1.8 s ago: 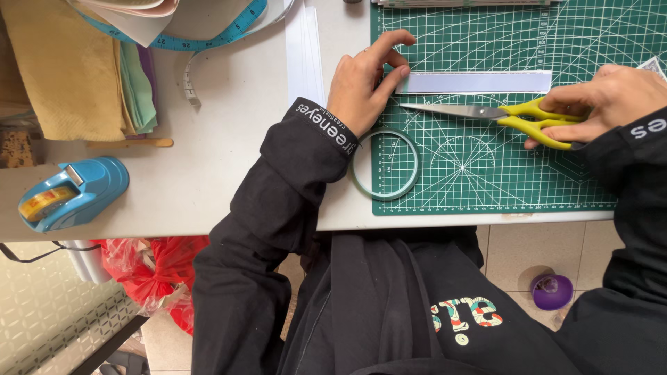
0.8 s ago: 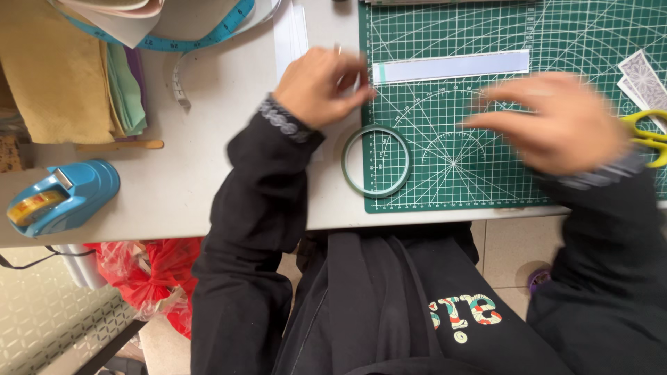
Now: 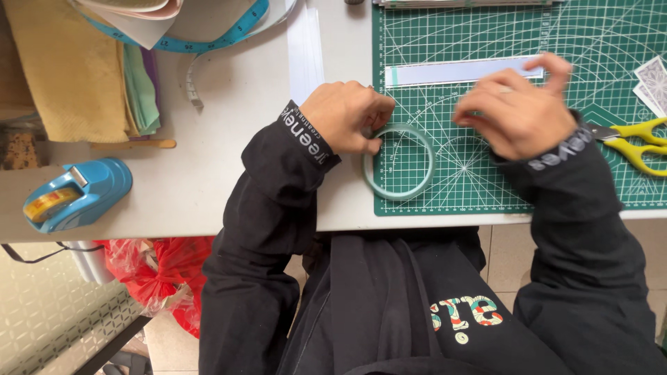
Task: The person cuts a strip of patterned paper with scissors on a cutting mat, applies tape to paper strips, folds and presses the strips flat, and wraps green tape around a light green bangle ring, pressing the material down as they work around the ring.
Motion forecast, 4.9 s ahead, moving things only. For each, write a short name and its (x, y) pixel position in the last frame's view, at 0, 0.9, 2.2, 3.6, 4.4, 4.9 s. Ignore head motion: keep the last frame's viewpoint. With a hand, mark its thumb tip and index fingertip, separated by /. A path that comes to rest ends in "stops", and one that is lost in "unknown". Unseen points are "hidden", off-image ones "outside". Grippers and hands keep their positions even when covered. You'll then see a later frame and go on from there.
white paper strip with patterned edges: (465, 71) (465, 71) (440, 76) (457, 72) (457, 74) (467, 71)
light green tape ring: (398, 161) (414, 152) (404, 152) stops
left hand: (375, 146)/(368, 130) (391, 135)/(414, 109) (396, 124)/(414, 78) (395, 82)/(399, 65) (391, 83)/(401, 47) (393, 81)/(408, 59)
right hand: (465, 116)/(466, 117) (451, 59)/(449, 49) (414, 61)/(406, 51) (413, 58)/(408, 50) (420, 69)/(424, 57) (439, 61)/(450, 36)

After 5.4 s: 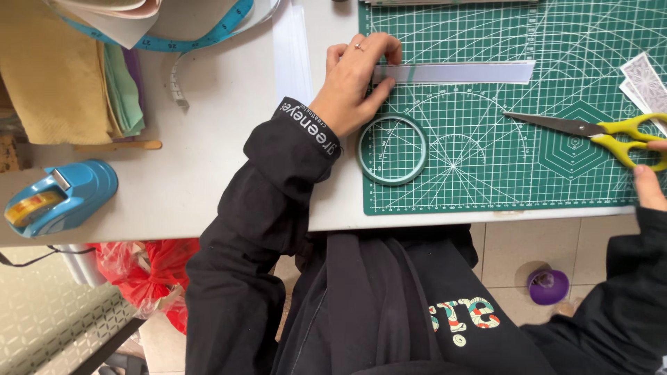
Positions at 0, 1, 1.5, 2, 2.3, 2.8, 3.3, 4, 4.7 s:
yellow-handled scissors: (596, 130) (508, 109) (499, 101) (590, 111) (586, 114) (602, 115) stops
white paper strip with patterned edges: (454, 73) (448, 60) (450, 61) (420, 64) stops
light green tape ring: (393, 150) (393, 150) (393, 150) (393, 150) (393, 150) (399, 151) (402, 150) (419, 142) (404, 145)
left hand: (388, 80)/(400, 56) (390, 68)/(421, 61) (391, 69)/(426, 62) (362, 82)/(375, 78) (379, 130)/(351, 115) (390, 122)/(380, 114) (379, 131)/(362, 124) (391, 153)/(418, 117) (375, 154)/(413, 123)
right hand: (636, 158)/(646, 142) (542, 147)/(562, 112) (533, 127)/(550, 96) (596, 123)/(614, 98) (569, 132)/(569, 103) (409, 113)/(387, 104) (433, 93)/(434, 91) (434, 51)/(442, 42) (412, 49)/(417, 43)

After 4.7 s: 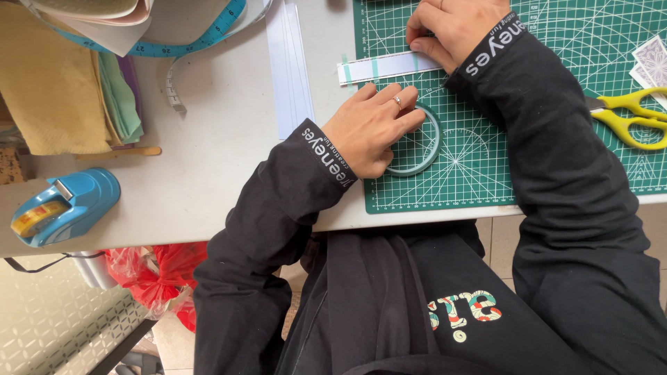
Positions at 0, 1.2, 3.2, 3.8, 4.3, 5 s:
yellow-handled scissors: (598, 104) (598, 104) (598, 104) (595, 105) (514, 95) (593, 85)
white paper strip with patterned edges: (415, 63) (413, 62) (421, 59) (424, 62) (424, 59) (394, 59)
left hand: (377, 149)/(415, 117) (402, 94)/(401, 64) (378, 70)/(407, 38) (363, 81)/(413, 64) (362, 82)/(416, 63) (366, 72)/(385, 62)
right hand: (411, 40)/(416, 34) (425, 43)/(427, 35) unknown

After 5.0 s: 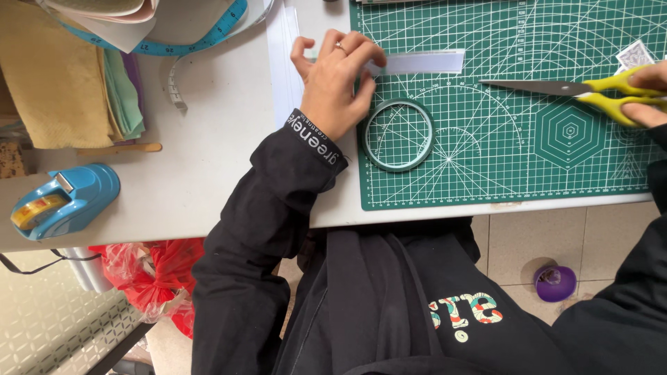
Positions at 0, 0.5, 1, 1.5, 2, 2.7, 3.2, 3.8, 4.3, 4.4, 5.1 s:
left hand: (363, 77)/(381, 67) (400, 106)/(382, 90) (396, 110)/(390, 100) (399, 113)/(401, 100) (384, 108)/(395, 97) (402, 111)/(410, 68) (400, 114)/(412, 65) (400, 115)/(411, 69) (397, 115)/(408, 70) stops
right hand: (605, 94)/(617, 69) (555, 94)/(555, 79) (409, 101)/(408, 88) (412, 111)/(402, 95) (432, 85)/(438, 79) (422, 47)/(429, 44) (417, 46)/(427, 43) (431, 54)/(439, 34) (430, 62)/(442, 37) (427, 66)/(439, 40) (432, 75)/(445, 51)

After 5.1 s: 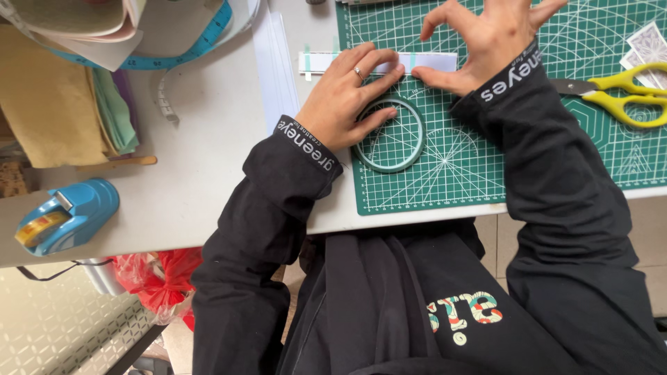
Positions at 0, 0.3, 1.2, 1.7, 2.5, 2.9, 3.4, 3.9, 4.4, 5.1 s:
yellow-handled scissors: (587, 87) (587, 87) (592, 82) (535, 83) (526, 84) (528, 86) (609, 83) (601, 89) stops
left hand: (391, 114)/(400, 68) (377, 79)/(396, 41) (386, 70)/(426, 38) (387, 67)/(401, 43) (380, 68)/(392, 48) (381, 66)/(394, 45) (381, 65)/(392, 48) (394, 104)/(389, 92) (401, 104)/(399, 91) (394, 112)/(405, 97)
right hand: (430, 69)/(442, 44) (549, 44)/(556, 24) (636, 82)/(642, 55) (594, 83)/(602, 61) (569, 93)/(590, 76) (592, 83)/(594, 77) (634, 104)/(641, 88) (456, 74)/(437, 71) (422, 96)/(424, 85) (425, 102)/(413, 93)

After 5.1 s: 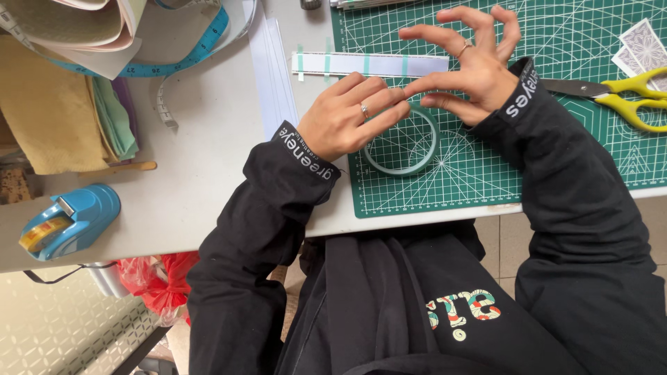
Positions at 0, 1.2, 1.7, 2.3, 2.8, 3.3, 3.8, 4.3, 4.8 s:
left hand: (392, 114)/(403, 99) (376, 139)/(414, 92) (375, 136)/(417, 76) (376, 134)/(417, 76) (378, 132)/(421, 74) (376, 133)/(420, 75) (372, 134)/(417, 76) (390, 97)/(408, 50) (370, 71)/(398, 39)
right hand: (424, 103)/(412, 94) (459, 56)/(465, 48) (454, 59)/(461, 49) (457, 52)/(468, 29) (466, 50)/(477, 22) (463, 68)/(468, 38) (457, 73)/(466, 46) (535, 50)/(556, 22) (639, 99)/(649, 77)

